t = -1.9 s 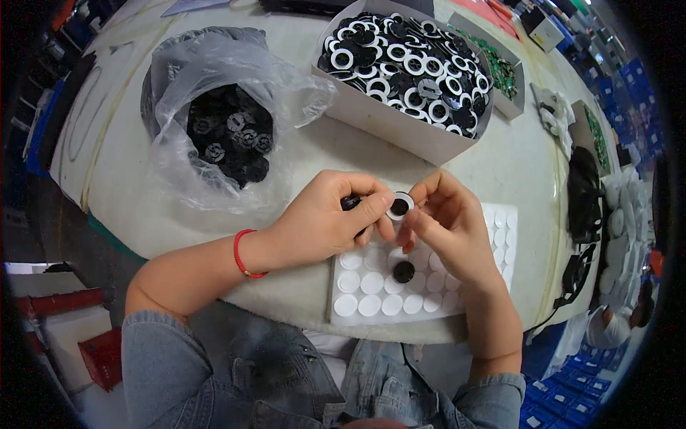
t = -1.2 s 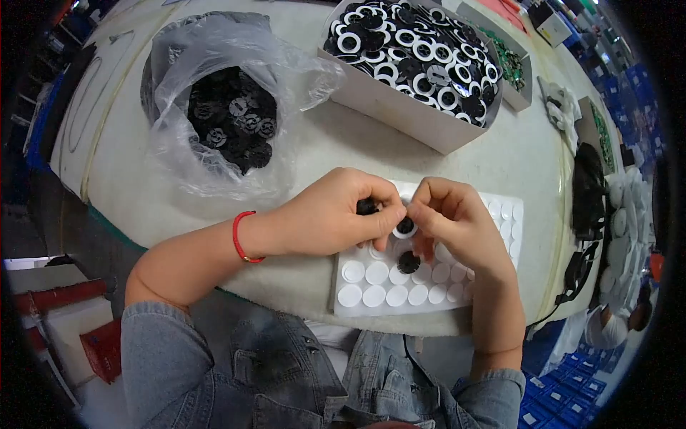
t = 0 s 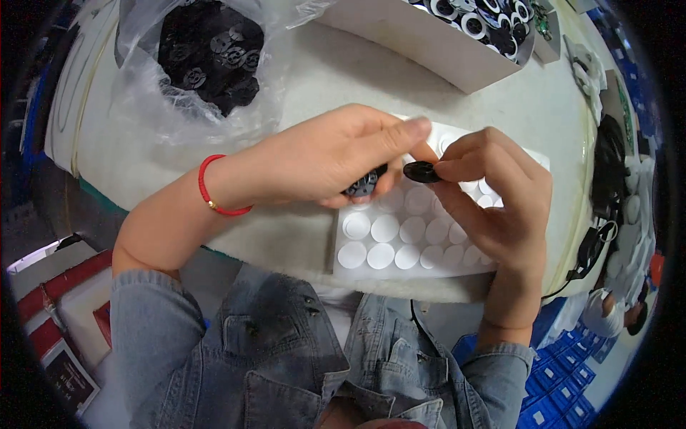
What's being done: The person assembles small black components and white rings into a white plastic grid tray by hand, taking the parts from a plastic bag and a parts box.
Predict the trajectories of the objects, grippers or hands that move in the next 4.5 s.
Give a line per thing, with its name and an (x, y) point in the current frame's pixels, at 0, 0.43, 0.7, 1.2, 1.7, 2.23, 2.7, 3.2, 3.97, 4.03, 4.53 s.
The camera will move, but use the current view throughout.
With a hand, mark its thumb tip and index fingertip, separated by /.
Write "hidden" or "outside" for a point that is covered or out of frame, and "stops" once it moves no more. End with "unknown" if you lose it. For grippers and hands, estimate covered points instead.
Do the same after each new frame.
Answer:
handful of black discs: (366, 181) (356, 133) (364, 150) (368, 157) (372, 147) (366, 136) (373, 164) (354, 125) (365, 139) (367, 140) (373, 137)
black plastic disc: (422, 172) (407, 114) (422, 142) (427, 154) (431, 155) (429, 142) hidden hidden hidden hidden hidden
white ring: hidden hidden hidden (425, 165) (429, 158) (429, 141) hidden hidden hidden hidden hidden
black plastic disc: hidden hidden hidden hidden hidden hidden hidden hidden (407, 143) (407, 146) (422, 151)
left hand: (425, 126)/(430, 161) (420, 88)/(408, 131) (428, 129)/(412, 157) (430, 144)/(425, 166) (427, 161)/(432, 173) (422, 147)/(426, 152) (423, 107)/(403, 160) (381, 85)/(407, 98) (430, 122)/(431, 136) (428, 126)/(431, 139) (433, 146)/(427, 155)
right hand: (434, 194)/(447, 178) (409, 229)/(406, 214) (397, 231)/(400, 216) (438, 162)/(446, 163) (440, 144)/(449, 149) (428, 158)/(446, 141) (538, 99)/(529, 55) (374, 252)/(371, 231) (364, 257)/(362, 244) (362, 256)/(361, 240) (395, 323)/(391, 313)

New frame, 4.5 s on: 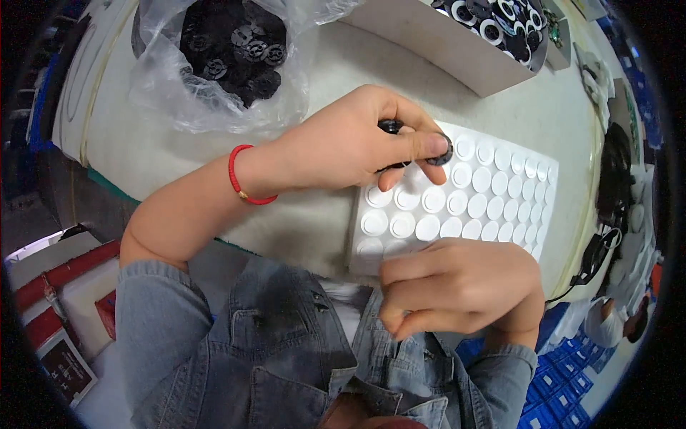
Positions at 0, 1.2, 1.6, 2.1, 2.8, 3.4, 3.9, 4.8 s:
handful of black discs: (391, 134) (390, 132) (392, 140) (389, 158) (386, 177) (383, 114) (387, 127) (393, 156)
black plastic disc: (438, 149) (445, 143) (463, 157) hidden hidden hidden hidden hidden
white ring: hidden (445, 142) (463, 155) hidden hidden hidden hidden hidden
black plastic disc: hidden hidden hidden hidden (417, 135) (435, 129) (440, 144) (441, 167)
white ring: hidden hidden hidden hidden hidden hidden (460, 295) (440, 166)
left hand: (450, 144)/(443, 154) (439, 152)/(441, 152) (446, 154)/(435, 163) (430, 141)/(432, 148) (424, 149)/(410, 190) (440, 141)/(434, 141) (438, 145)/(437, 156) (441, 176)/(456, 172)
right hand: (408, 318)/(405, 308) (447, 155)/(473, 143) (448, 158)/(464, 154) (505, 137)/(502, 99) (434, 202)/(447, 193) (403, 251)/(398, 236) (462, 287)/(472, 252) (456, 156)/(468, 158)

